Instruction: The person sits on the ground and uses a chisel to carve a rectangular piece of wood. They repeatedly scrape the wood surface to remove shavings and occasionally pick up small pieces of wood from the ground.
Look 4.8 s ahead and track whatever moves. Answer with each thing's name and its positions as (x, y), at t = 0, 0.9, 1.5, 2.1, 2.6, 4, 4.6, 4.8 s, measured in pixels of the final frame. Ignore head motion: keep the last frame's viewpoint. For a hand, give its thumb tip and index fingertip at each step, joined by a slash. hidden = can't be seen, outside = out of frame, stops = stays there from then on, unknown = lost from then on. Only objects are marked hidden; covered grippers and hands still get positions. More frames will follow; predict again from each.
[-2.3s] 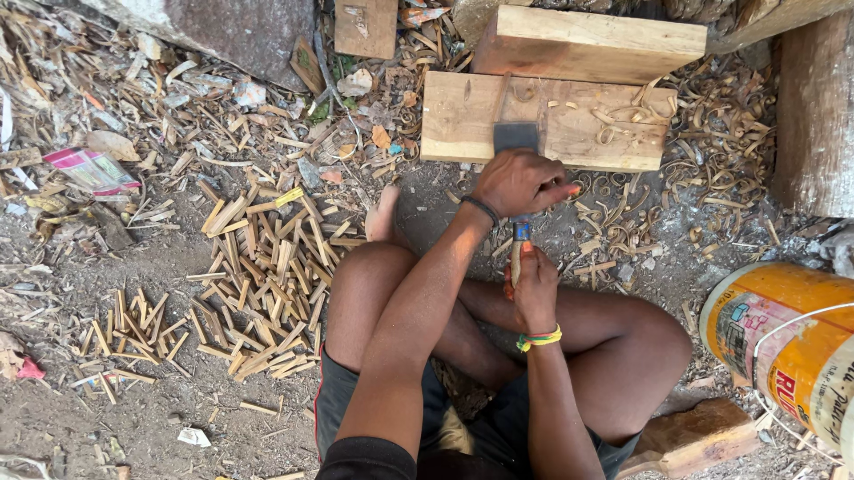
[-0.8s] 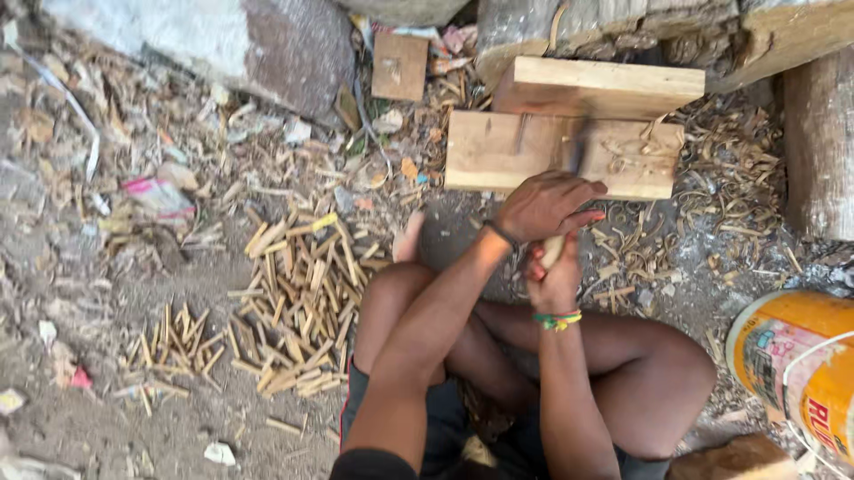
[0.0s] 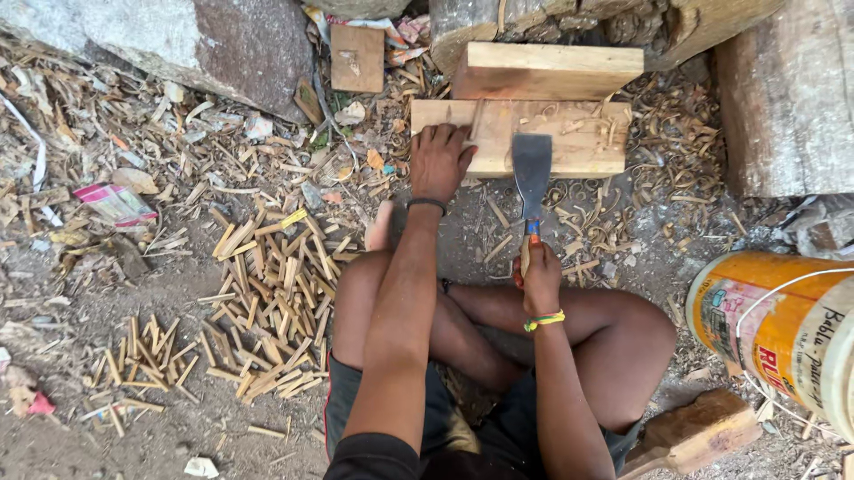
wide-bladed chisel with wooden handle: (531, 213) (510, 225) (503, 219) (500, 220) (499, 223) (543, 224) (534, 215) (531, 215)
left hand: (474, 149)/(466, 129) (555, 215)/(557, 178) (550, 203)/(533, 194) (546, 200)/(530, 196) (541, 188)/(532, 186) (477, 159)/(467, 127) (474, 153)/(459, 135) (472, 147)/(455, 128)
right hand: (536, 240)/(523, 252) (523, 255)/(508, 270) (523, 251)/(505, 265) (519, 251)/(503, 267) (510, 254)/(494, 270) (549, 251)/(529, 260) (540, 247)/(525, 259) (538, 247)/(525, 259)

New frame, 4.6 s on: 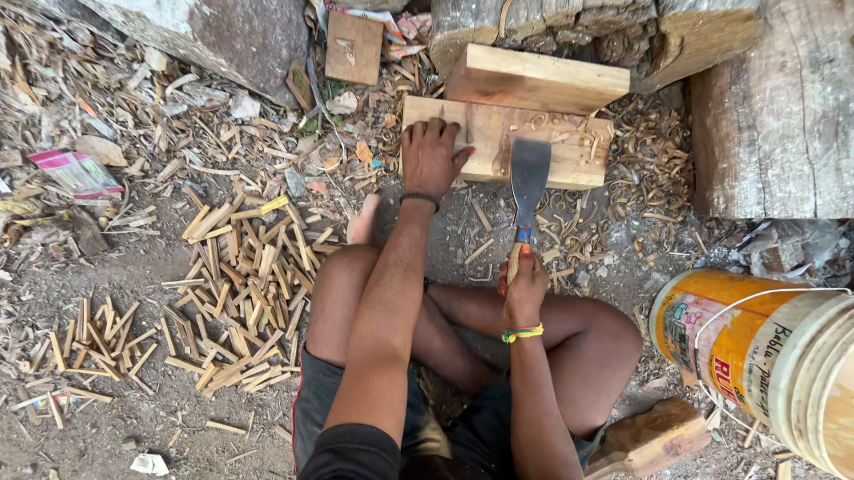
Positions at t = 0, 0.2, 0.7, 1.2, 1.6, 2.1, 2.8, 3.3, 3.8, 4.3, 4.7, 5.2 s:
wide-bladed chisel with wooden handle: (524, 217) (522, 217) (499, 218) (496, 216) (489, 215) (503, 221) (503, 218) (499, 214) (492, 214) (490, 215) (488, 211) (486, 205)
left hand: (469, 151)/(455, 131) (468, 145)/(452, 124) (547, 218)/(542, 191) (540, 205)/(520, 200) (536, 195)/(516, 195) (508, 173)/(500, 152) (456, 147)/(444, 134) (537, 202)/(535, 166) (540, 207)/(517, 202) (537, 199)/(520, 198) (533, 194)/(513, 194) (531, 194)/(513, 194)
right hand: (528, 250)/(512, 261) (526, 249)/(512, 261) (510, 247)/(496, 263) (508, 246)/(495, 263) (499, 248)/(486, 262) (513, 253)/(503, 264) (512, 249)/(502, 263) (511, 250)/(496, 258) (507, 243)/(493, 261) (499, 245)/(485, 262) (496, 243)/(485, 261) (491, 236)/(481, 256)

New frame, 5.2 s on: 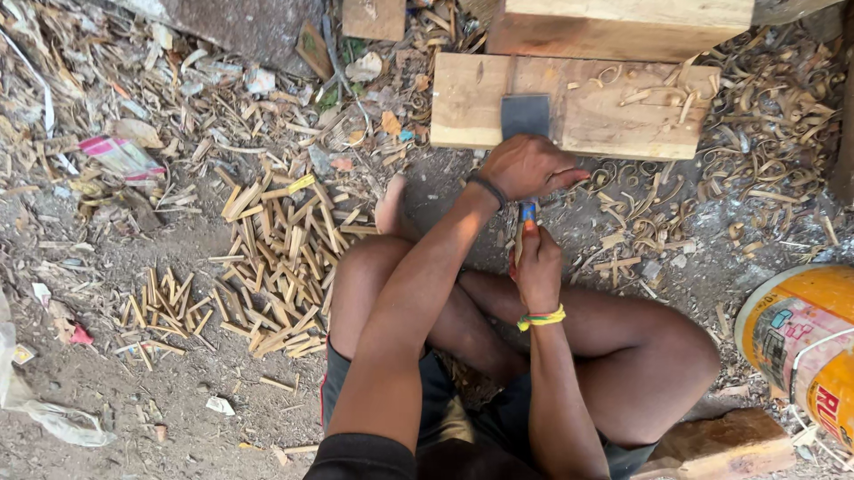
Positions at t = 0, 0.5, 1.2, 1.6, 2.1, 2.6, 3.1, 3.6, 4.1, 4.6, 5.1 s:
wide-bladed chisel with wooden handle: (527, 188) (523, 184) (581, 207) (519, 213) (608, 188) (653, 234) (593, 216) (552, 222) (543, 218) (537, 213) (537, 203)
small thin wooden stick: (510, 79) (510, 79) (510, 79) (510, 79) (499, 80) (488, 81) (427, 125) (419, 96) (221, 271) (136, 370) hidden
left hand: (583, 180)/(562, 176) (582, 178)/(556, 172) (609, 247)/(593, 225) (578, 210)/(570, 191) (542, 125)/(523, 83) (477, 99)/(467, 84) (443, 131)/(425, 120) (435, 101)/(417, 93) (224, 275)/(223, 271) (132, 360)/(118, 369) (217, 294)/(212, 293)
right hand: (530, 225)/(516, 246) (527, 221)/(509, 242) (580, 232)/(552, 235) (528, 240)/(508, 254) (606, 223)/(582, 219) (644, 255)/(617, 256) (584, 243)/(567, 258) (551, 251)/(536, 260) (545, 238)/(534, 250) (541, 230)/(531, 243) (539, 214)/(530, 228)

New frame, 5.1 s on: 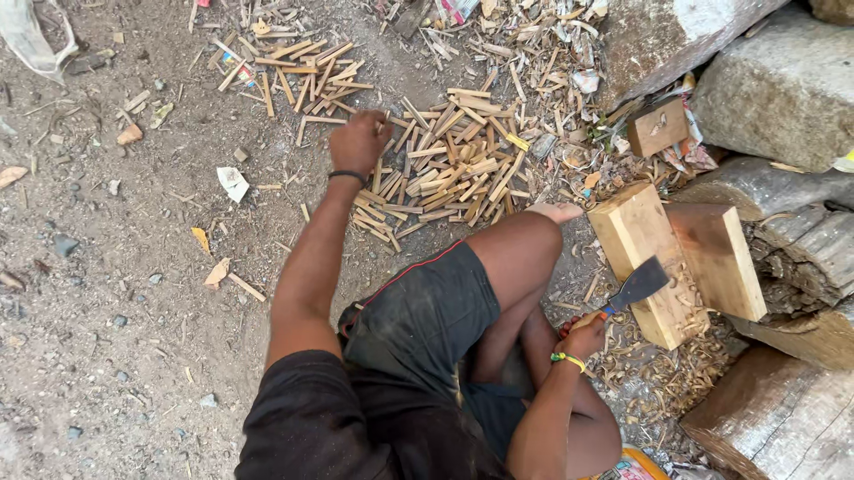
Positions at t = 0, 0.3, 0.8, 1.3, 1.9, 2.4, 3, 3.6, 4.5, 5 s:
wide-bladed chisel with wooden handle: (612, 307) (610, 306) (602, 315) (614, 326) (618, 321) (618, 324) (617, 320) (611, 317) (619, 292) (624, 304)
small thin wooden stick: hidden (405, 133) (429, 128) (600, 225) (625, 234) (636, 239) (631, 253) stops
left hand: (393, 129)/(385, 123) (409, 139)/(399, 131) (445, 138)/(441, 128) (635, 248)/(627, 232) (657, 264)/(651, 251) (686, 265)/(673, 243) (657, 354)/(655, 338) (656, 343)/(643, 328) (648, 298)/(645, 302) (652, 309)/(658, 300)
right hand: (608, 313)/(588, 315) (603, 316)/(583, 316) (594, 323)/(573, 322) (600, 340)/(584, 336) (602, 335)/(586, 334) (602, 339)/(586, 337) (596, 339)/(577, 336) (591, 337)/(573, 333) (606, 310)/(584, 309) (603, 326)/(584, 321)

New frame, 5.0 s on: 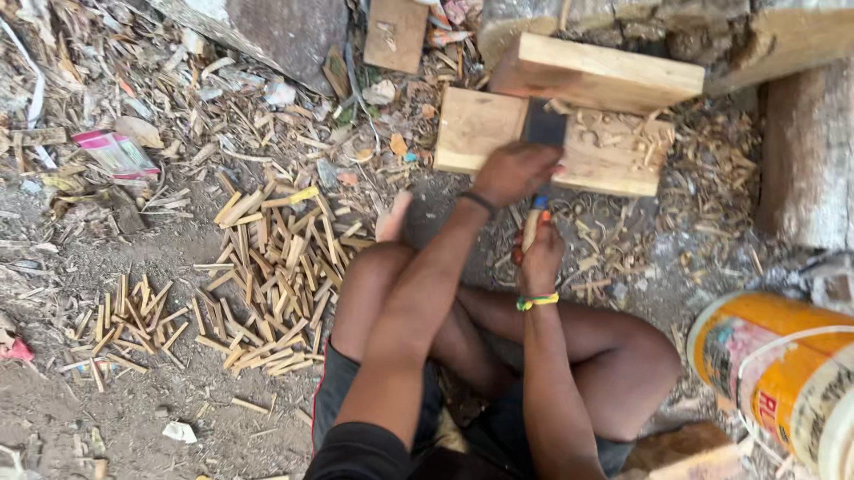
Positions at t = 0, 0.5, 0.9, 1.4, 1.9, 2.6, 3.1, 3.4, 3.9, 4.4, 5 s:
wide-bladed chisel with wooden handle: (539, 184) (578, 221) (565, 227) (557, 222) (550, 221) (535, 216) (533, 206) (536, 201) (545, 180) (578, 204) (563, 209)
left hand: (561, 169)/(559, 154) (518, 148)/(519, 121) (520, 135)/(513, 113) (525, 140)/(516, 115) (559, 151)/(543, 89) (594, 210)/(592, 181) (590, 189)/(576, 181) (593, 179)/(578, 174) (612, 159)/(600, 152) (534, 138)/(527, 105) (529, 134)/(522, 112)
right hand: (548, 217)/(528, 228) (574, 248)/(557, 258) (563, 260)/(548, 268) (558, 256)/(543, 265) (551, 253)/(538, 263) (536, 247)/(521, 261) (529, 245)/(516, 259) (535, 237)/(519, 252) (546, 216)/(526, 229) (580, 229)/(554, 241) (564, 235)/(548, 247)

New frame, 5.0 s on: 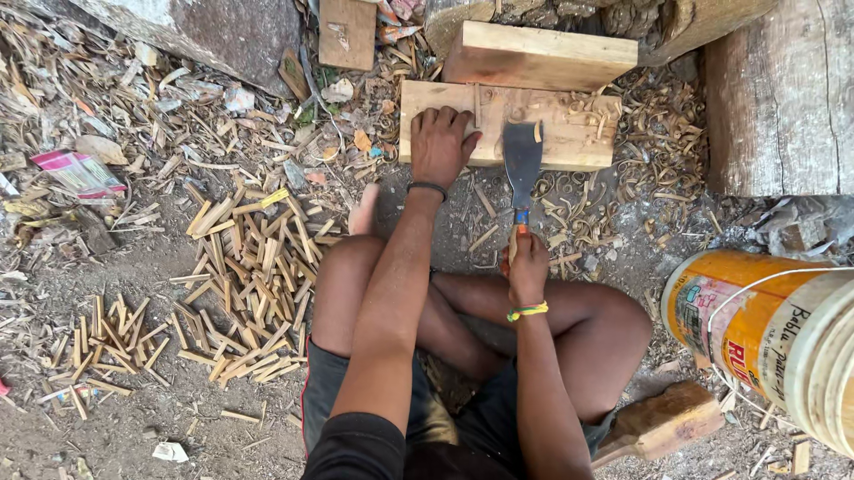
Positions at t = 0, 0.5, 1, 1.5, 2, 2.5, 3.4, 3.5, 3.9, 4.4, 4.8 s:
wide-bladed chisel with wooden handle: (520, 203) (520, 211) (504, 201) (494, 202) (491, 177) (488, 166) (536, 201) (536, 200) (524, 200) (500, 199) (486, 195)
left hand: (478, 135)/(468, 114) (472, 127)/(461, 95) (551, 196)/(545, 172) (536, 176)/(527, 172) (527, 149)/(526, 147) (533, 144)/(524, 141) (483, 134)/(475, 114) (482, 132)/(471, 115) (491, 124)/(466, 77) (549, 194)/(545, 164) (532, 174)/(520, 163)
right hand: (524, 227)/(511, 241) (526, 239)/(513, 252) (512, 231)/(499, 246) (503, 233)/(491, 248) (496, 210)/(483, 226) (491, 202)/(478, 211) (539, 229)/(525, 240) (538, 230)/(524, 240) (528, 234)/(516, 245) (510, 231)/(498, 244) (495, 225)/(482, 239)

